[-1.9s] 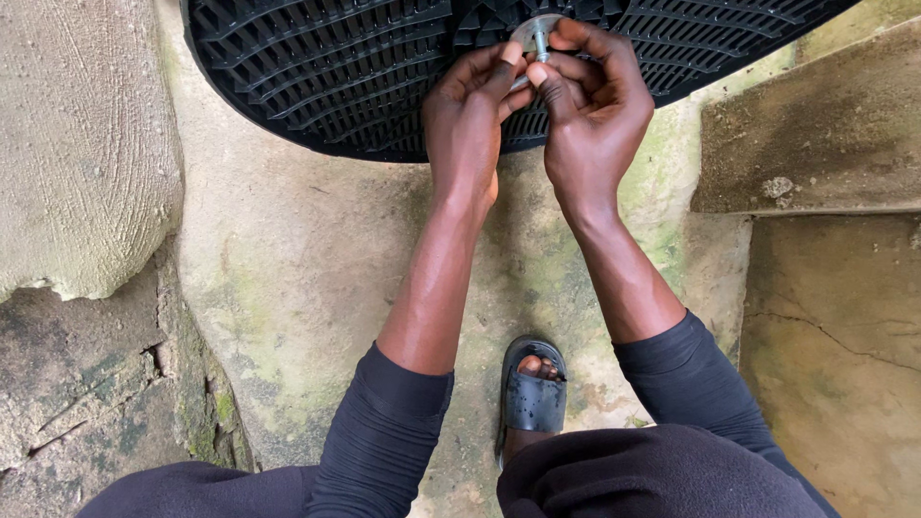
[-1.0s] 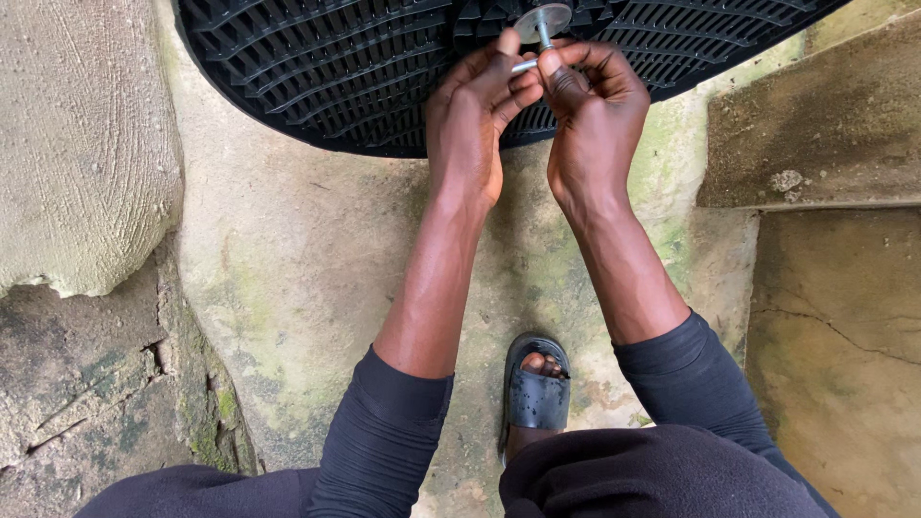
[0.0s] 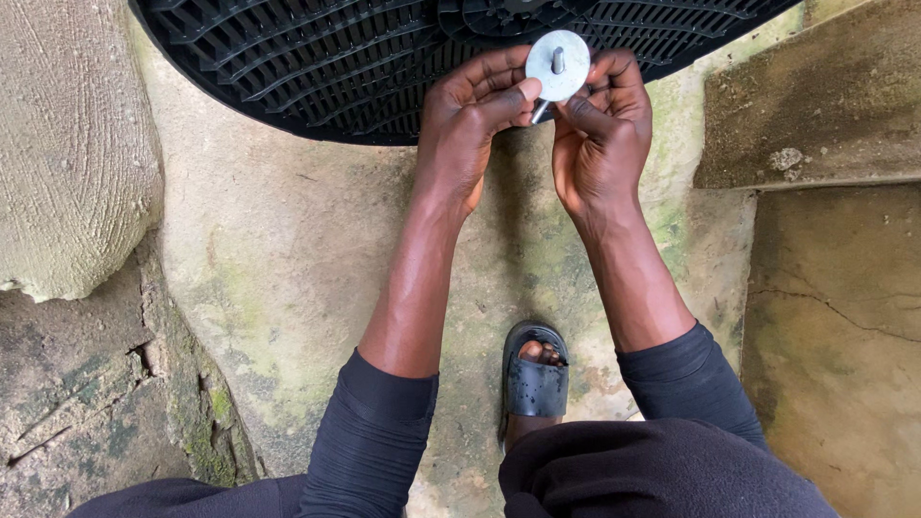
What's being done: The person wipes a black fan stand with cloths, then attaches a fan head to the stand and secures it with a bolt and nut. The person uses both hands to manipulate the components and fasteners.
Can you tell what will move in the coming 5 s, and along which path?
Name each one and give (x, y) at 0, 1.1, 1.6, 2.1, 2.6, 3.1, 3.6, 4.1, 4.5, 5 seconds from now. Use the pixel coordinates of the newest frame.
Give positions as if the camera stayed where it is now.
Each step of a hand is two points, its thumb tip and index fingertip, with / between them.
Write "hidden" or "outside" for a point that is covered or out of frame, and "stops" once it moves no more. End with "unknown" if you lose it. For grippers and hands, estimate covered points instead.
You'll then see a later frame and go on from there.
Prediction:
round metal washer: (558, 65) (579, 73) (541, 49) outside outside outside outside outside outside outside
L-shaped metal bolt: (545, 104) (581, 121) (556, 83) (547, 40) (554, 35) (544, 17) (535, 7) (536, 2) (534, 19) (527, 6)
left hand: (532, 89)/(533, 54) (555, 88)/(557, 92) (516, 65)/(518, 53) (511, 18)/(496, 18) (517, 13)/(504, 23) (514, 11)/(501, 23) (511, 51)/(503, 36) (517, 37)/(523, 2) (535, 48)/(522, 10) (529, 32)/(531, 5)
right hand: (568, 93)/(596, 76) (596, 97)/(616, 71) (566, 95)/(578, 84) (552, 53)/(570, 50) (541, 58)/(569, 58) (534, 25)/(563, 31) (528, 16)/(555, 31) (540, 13)/(559, 18) (561, 11)/(570, 11) (526, 12)/outside

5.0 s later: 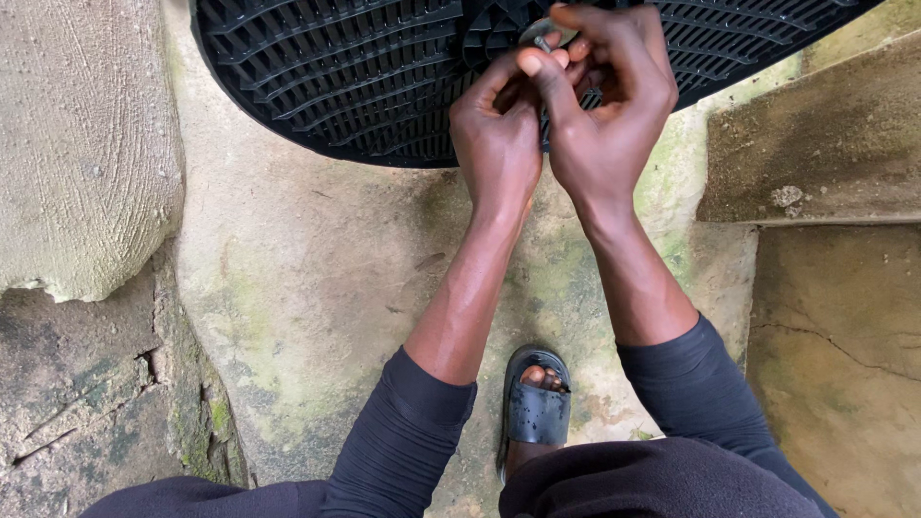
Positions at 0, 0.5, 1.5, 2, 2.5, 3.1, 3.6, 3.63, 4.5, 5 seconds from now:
L-shaped metal bolt: (544, 46) (557, 59) (551, 60) (557, 60) (556, 62) (574, 40) (560, 55) (560, 56) (562, 41) (549, 60)
left hand: (544, 69)/(546, 45) (550, 79)/(531, 52) (482, 72)/(528, 57) (488, 77)/(524, 53) (493, 80)/(524, 53) (480, 83)/(520, 65) (489, 80)/(519, 58) (487, 80)/(518, 59) stops
right hand: (545, 51)/(565, 30) (601, 56)/(606, 56) (544, 103)/(564, 94) (565, 98)/(582, 107) (563, 122)/(571, 121) (543, 112)/(554, 112) (547, 136)/(567, 117) (547, 137)/(567, 116) (521, 141)/(537, 116) (535, 147)/(546, 135)

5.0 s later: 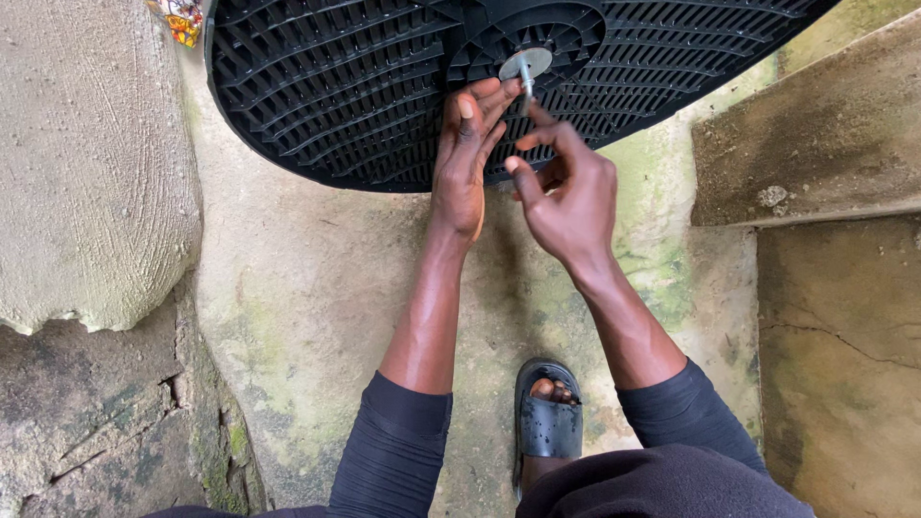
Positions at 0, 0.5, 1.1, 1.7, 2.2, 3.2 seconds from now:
left hand: (466, 110)/(495, 83) (466, 110)/(496, 81) (466, 111)/(496, 80) (471, 116)/(496, 81) (458, 112)/(494, 84) (496, 121)/(492, 79)
right hand: (520, 164)/(530, 152) (536, 137)/(551, 125) (512, 148)/(524, 137) (515, 161)/(528, 148) (504, 152)/(515, 150) (548, 128)/(557, 129)

